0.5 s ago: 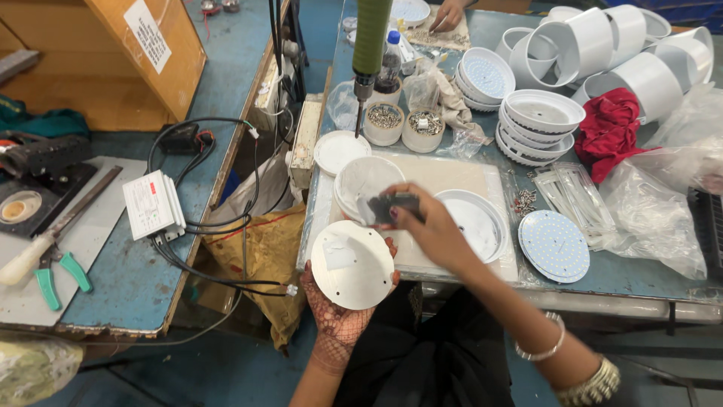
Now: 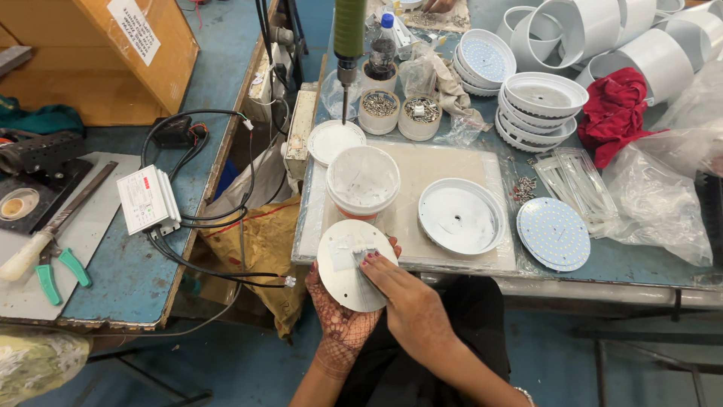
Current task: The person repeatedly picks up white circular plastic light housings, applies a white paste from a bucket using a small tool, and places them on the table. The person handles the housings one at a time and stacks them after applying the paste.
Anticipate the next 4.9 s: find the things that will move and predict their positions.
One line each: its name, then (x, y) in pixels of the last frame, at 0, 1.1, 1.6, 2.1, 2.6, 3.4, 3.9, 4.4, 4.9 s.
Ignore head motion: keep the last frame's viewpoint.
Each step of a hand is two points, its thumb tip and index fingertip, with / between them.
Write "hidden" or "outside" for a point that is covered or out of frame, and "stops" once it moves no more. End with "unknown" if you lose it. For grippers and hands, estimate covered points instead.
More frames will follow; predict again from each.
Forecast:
round LED board with white metal back: (356, 265) (400, 269) (401, 266) (411, 264) (418, 260) (422, 265) (413, 261) (409, 260) (416, 253)
flat metal scraper: (367, 259) (432, 242) (436, 269) (438, 275) (437, 251) (453, 244) (450, 299) (442, 274) (453, 280)
left hand: (316, 263)/(359, 234) (377, 270)/(403, 246) (381, 265)/(405, 242) (389, 256)/(417, 246) (391, 247)/(421, 242) (387, 243)/(431, 240) (384, 240)/(426, 235) (380, 248)/(415, 238) (400, 267)/(410, 218)
right hand: (389, 290)/(366, 262) (424, 244)/(420, 226) (426, 264)/(422, 242) (423, 269)/(422, 249) (439, 254)/(433, 237) (454, 250)/(444, 232) (456, 296)/(443, 279) (446, 278)/(437, 259) (445, 281)/(450, 271)

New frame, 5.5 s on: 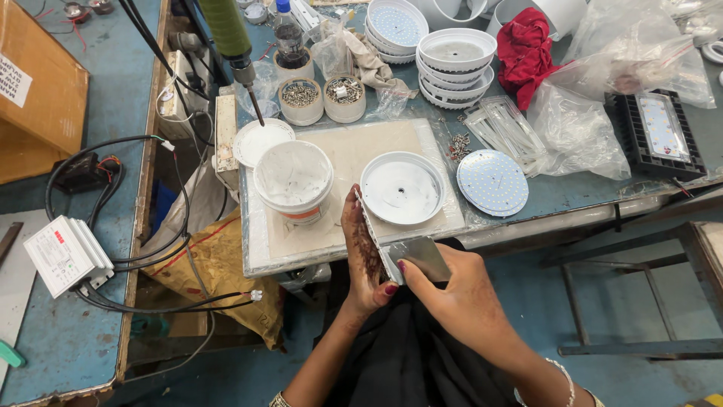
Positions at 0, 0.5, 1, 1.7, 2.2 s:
round LED board with white metal back: (376, 235) (362, 236) (362, 237) (397, 177) (404, 186)
flat metal scraper: (416, 259) (412, 217) (392, 244) (564, 179) (570, 169)
left hand: (395, 287)/(350, 195) (347, 268)/(358, 227) (338, 264)/(369, 231) (409, 185)/(396, 142) (440, 215)/(412, 173)
right hand: (404, 268)/(404, 257) (409, 221)/(408, 211) (383, 243)/(378, 220) (559, 170)/(562, 165) (567, 167)/(567, 164)

